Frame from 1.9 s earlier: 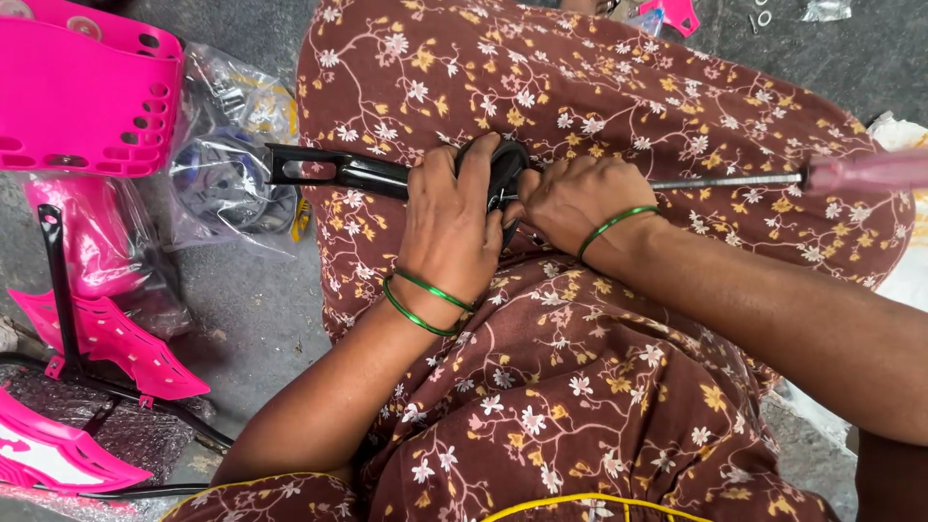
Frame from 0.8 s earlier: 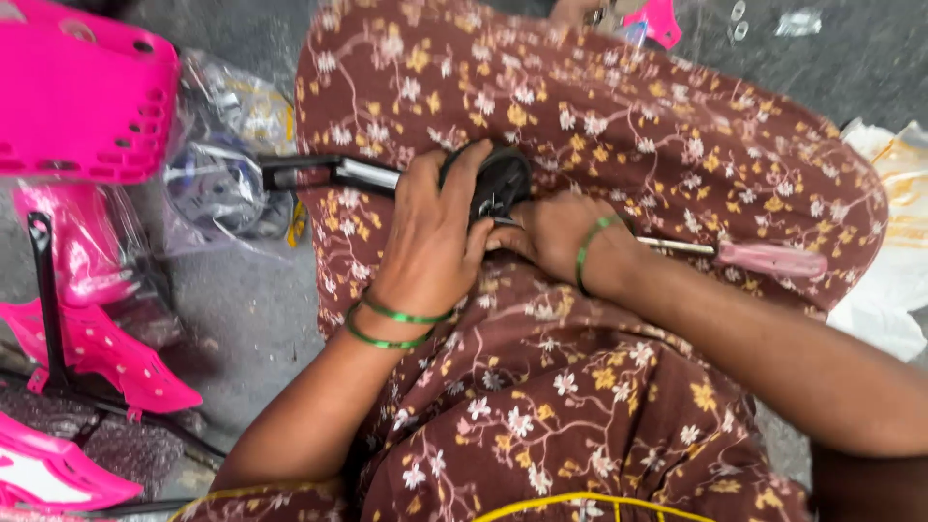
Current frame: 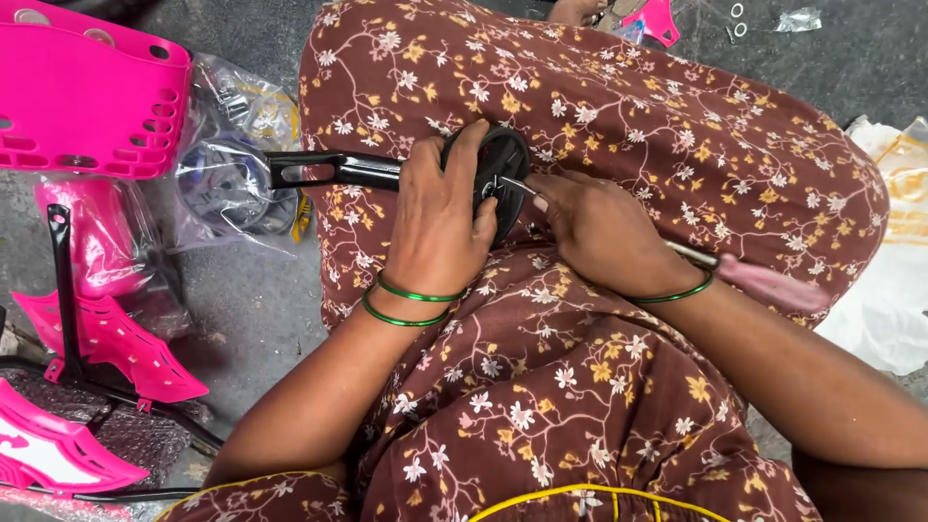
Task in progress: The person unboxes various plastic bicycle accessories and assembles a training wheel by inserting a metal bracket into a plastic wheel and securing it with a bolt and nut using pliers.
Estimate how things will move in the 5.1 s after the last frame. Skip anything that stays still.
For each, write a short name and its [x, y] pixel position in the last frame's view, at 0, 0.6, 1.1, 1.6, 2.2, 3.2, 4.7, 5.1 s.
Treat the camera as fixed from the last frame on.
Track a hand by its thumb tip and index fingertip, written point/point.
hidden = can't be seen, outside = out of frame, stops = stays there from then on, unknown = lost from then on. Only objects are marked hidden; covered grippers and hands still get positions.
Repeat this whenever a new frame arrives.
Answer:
black training wheel with metal bracket: [464, 177] [458, 179] [452, 174] [471, 194] [474, 198] [455, 148] [449, 125] [568, 160]
screwdriver with pink handle: [689, 254] [732, 212] [761, 219] [911, 170] [814, 104] hidden outside outside
left hand: [486, 206]/[477, 117] [484, 210]/[478, 119] [478, 205]/[478, 119] [489, 214]/[464, 127] [495, 219]/[458, 135] [481, 167]/[439, 46] [484, 141]/[452, 41] [588, 184]/[597, 71]
right hand: [548, 207]/[527, 174] [502, 229]/[545, 191] [512, 195]/[547, 209] [736, 57]/[750, 58] [719, 82]/[705, 82] outside unknown

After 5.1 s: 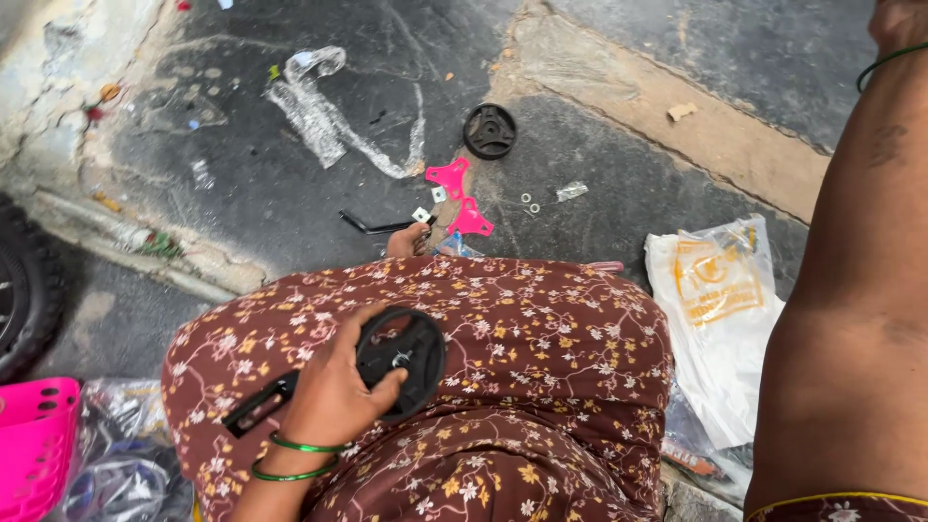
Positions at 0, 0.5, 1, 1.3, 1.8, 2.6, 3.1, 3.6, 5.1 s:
black training wheel with metal bracket: [377, 365] [389, 380] [407, 354] [407, 357] [409, 361] [416, 365] stops
pliers with pink handles: hidden hidden hidden hidden [563, 401] [531, 383] [528, 376] [525, 381] [529, 391]
left hand: [399, 376]/[374, 304] [408, 386]/[393, 314] [422, 359]/[401, 296] [423, 346]/[406, 304] [412, 331]/[407, 306] [428, 342]/[421, 311] [433, 347]/[424, 313] [433, 349]/[425, 318] [434, 347]/[430, 319]
right hand: outside [815, 79]/[790, 84] [617, 269]/[608, 266] [604, 336]/[597, 329] [597, 424]/[580, 420] [563, 464]/[533, 404] [563, 453]/[529, 392] [559, 446]/[542, 400] [573, 468]/[524, 407]

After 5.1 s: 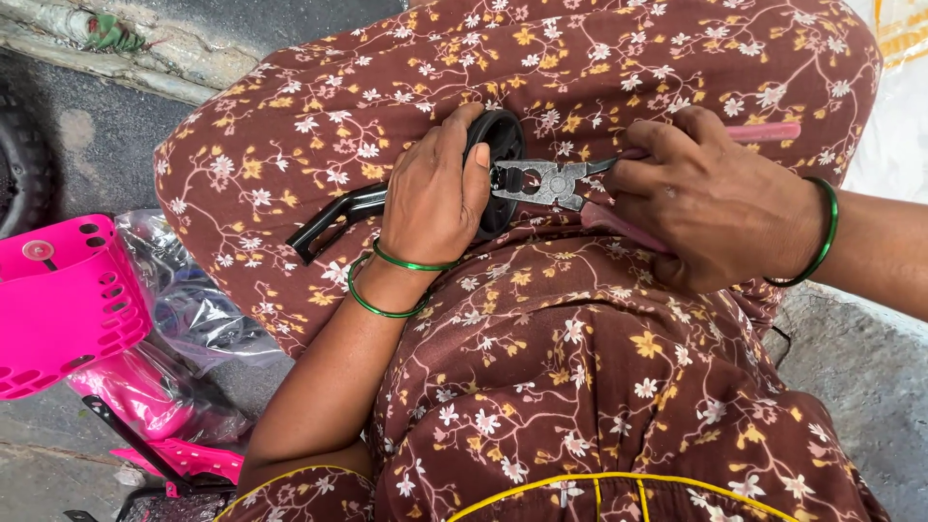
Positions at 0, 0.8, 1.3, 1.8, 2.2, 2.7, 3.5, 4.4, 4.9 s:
pliers with pink handles: [624, 186] [622, 180] [626, 179] [618, 200] [623, 210] [631, 187] [617, 177] stops
left hand: [483, 146]/[472, 103] [480, 146]/[473, 106] [477, 141]/[471, 103] [471, 143]/[467, 105] [469, 139]/[464, 101] [477, 137]/[456, 118] [477, 140]/[451, 103] stops
right hand: [682, 276]/[616, 207] [655, 241]/[660, 207] [687, 272]/[602, 203] [672, 282]/[618, 221] [685, 291]/[650, 249] [658, 257]/[651, 216] [653, 252]/[622, 204] [641, 224]/[664, 209] [662, 254]/[615, 203]

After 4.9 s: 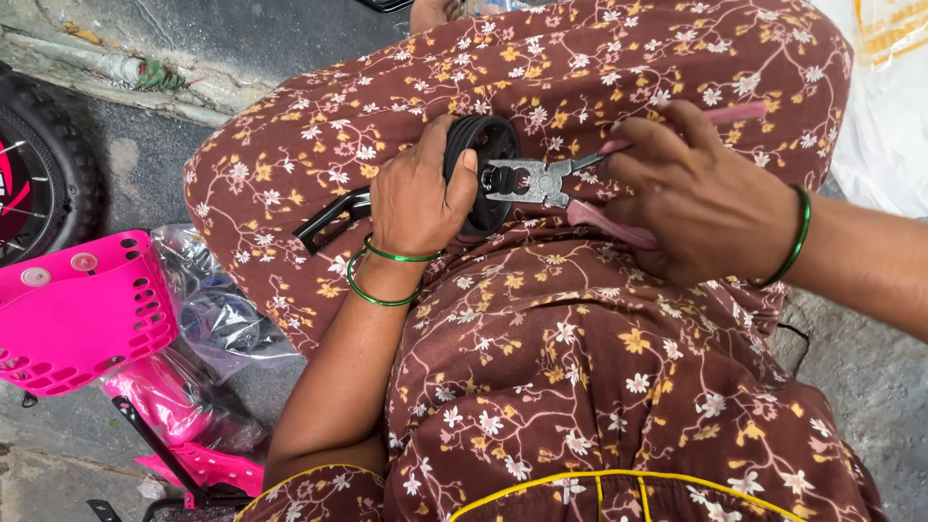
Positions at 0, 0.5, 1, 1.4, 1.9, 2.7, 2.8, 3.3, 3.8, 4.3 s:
pliers with pink handles: [606, 180] [603, 182] [616, 179] [607, 186] [583, 185] [585, 200] [601, 189] [586, 183] [583, 181] [584, 210]
left hand: [469, 151]/[451, 117] [485, 176]/[447, 118] [479, 178]/[444, 130] [473, 168]/[434, 124] [472, 168]/[432, 117] [472, 170]/[434, 125] [472, 169]/[433, 128] [475, 166]/[436, 130] [480, 171]/[443, 133] [482, 163]/[442, 124]
right hand: [661, 256]/[611, 208] [635, 244]/[614, 204] [640, 223]/[636, 192] [642, 230]/[655, 206] [614, 239]/[610, 187] [620, 230]/[622, 205] [638, 232]/[642, 211] [618, 223]/[637, 191] [612, 209]/[623, 194] [619, 260]/[628, 240]

